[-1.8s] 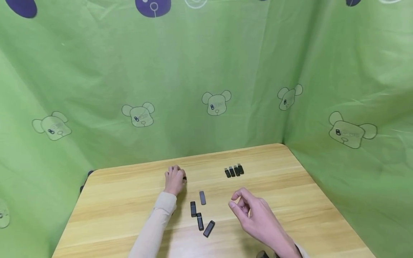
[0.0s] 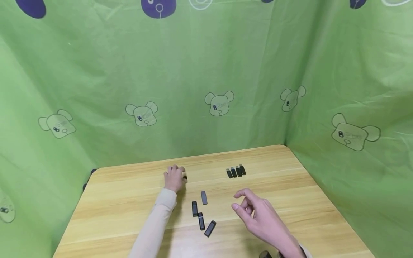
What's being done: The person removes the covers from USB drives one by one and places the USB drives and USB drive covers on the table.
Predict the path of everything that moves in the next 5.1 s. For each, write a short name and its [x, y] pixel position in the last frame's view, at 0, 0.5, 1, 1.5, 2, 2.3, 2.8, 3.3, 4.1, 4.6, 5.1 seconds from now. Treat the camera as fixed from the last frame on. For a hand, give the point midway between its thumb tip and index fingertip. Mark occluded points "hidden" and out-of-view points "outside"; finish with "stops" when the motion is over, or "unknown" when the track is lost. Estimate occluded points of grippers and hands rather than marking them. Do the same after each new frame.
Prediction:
black USB drive: [211, 227] [211, 227] [211, 227] [211, 227] [211, 227] [211, 227] [211, 227] [209, 227] [209, 229] [208, 223] [208, 197]
small black USB cap: [208, 234] [208, 234] [208, 234] [208, 234] [208, 234] [208, 234] [208, 234] [206, 234] [203, 232] [201, 226] [201, 195]
left hand: [195, 174] [187, 167] [185, 196] [183, 203] [184, 205] [185, 206] [185, 206] [186, 208] [186, 209] [187, 208] [190, 207]
right hand: [242, 201] [243, 198] [243, 198] [242, 196] [235, 199] [229, 200] [221, 207] [219, 218] [219, 230] [216, 225] [218, 200]

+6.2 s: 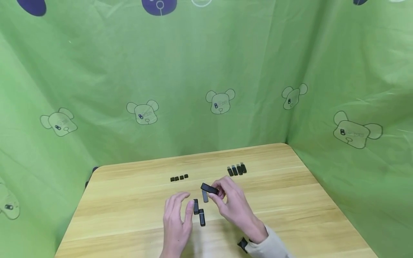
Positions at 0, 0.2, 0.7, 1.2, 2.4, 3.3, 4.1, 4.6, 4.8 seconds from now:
black USB drive: [211, 189] [208, 193] [203, 208] [202, 210] [221, 190] [232, 159] [230, 154] [228, 160] [227, 163]
small black USB cap: [203, 186] [201, 190] [197, 207] [196, 208] hidden hidden [169, 202] stops
left hand: [201, 196] [204, 196] [205, 201] [204, 206] unknown
right hand: [220, 191] [217, 196] [210, 208] [206, 212] [229, 195] [241, 162] [240, 159] [238, 164] [238, 167]

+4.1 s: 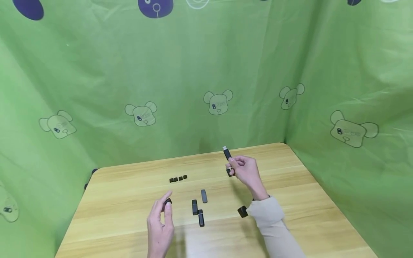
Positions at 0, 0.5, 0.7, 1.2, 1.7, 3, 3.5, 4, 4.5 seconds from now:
black USB drive: [228, 154] [226, 161] [225, 164] [223, 170] stops
small black USB cap: [167, 203] [169, 202] [169, 202] [171, 202] [172, 203] [177, 205] [178, 204] [178, 203] [180, 206]
left hand: [182, 195] [183, 199] [184, 200] [186, 199] [187, 200] [192, 202] [192, 201] [193, 201] [195, 204]
right hand: [238, 159] [237, 164] [236, 168] [234, 174] [234, 178] [236, 179] [234, 174] [234, 175] [235, 171]

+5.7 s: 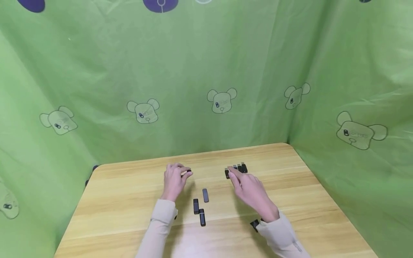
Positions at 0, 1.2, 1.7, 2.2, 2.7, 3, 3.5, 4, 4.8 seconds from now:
left hand: [202, 170] [205, 173] [204, 173] [201, 167] [191, 171] [185, 181] [179, 195] [183, 198] [183, 200]
right hand: [238, 170] [236, 186] [237, 185] [237, 181] [240, 181] [239, 181] [236, 181] [229, 179] [220, 183]

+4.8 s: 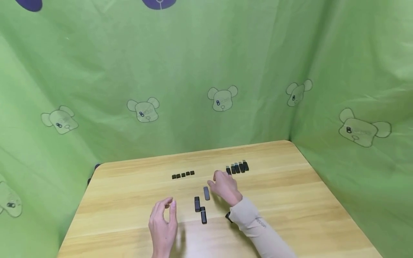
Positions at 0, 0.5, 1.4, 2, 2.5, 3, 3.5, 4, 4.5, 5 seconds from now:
dark gray USB drive: [206, 194] [207, 196] [208, 191] [208, 189] [210, 183] [213, 177] [214, 172] [213, 171] [210, 172] [208, 176]
small dark gray USB cap: [206, 188] [206, 188] [207, 187] [207, 185] [207, 179] [211, 172] [211, 166] [211, 165] [208, 166] [205, 170]
left hand: [184, 199] [185, 202] [186, 203] [186, 203] [187, 201] [186, 196] [189, 189] [191, 186] [197, 180] [203, 177]
right hand: [221, 181] [217, 191] [220, 193] [221, 192] [222, 187] [224, 179] [224, 173] [223, 172] [221, 174] [218, 178]

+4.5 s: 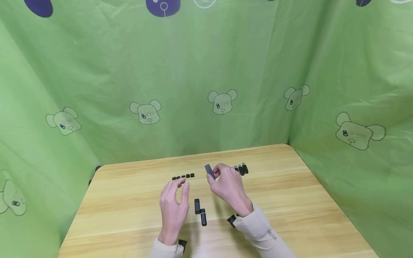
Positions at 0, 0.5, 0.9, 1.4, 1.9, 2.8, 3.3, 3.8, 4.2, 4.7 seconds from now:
dark gray USB drive: [210, 173] [208, 176] [206, 179] [203, 181] [202, 184] [198, 184] [197, 184] [197, 185] [198, 184] [207, 185]
small dark gray USB cap: [208, 167] [205, 170] [202, 172] [199, 174] [197, 176] hidden hidden hidden hidden hidden
left hand: [197, 180] [203, 177] [206, 176] [207, 175] [209, 176] [207, 179] [205, 179] [203, 179] [205, 179] [184, 171]
right hand: [220, 175] [218, 178] [216, 180] [213, 182] [211, 185] [206, 189] [206, 190] [207, 189] [209, 189] [218, 192]

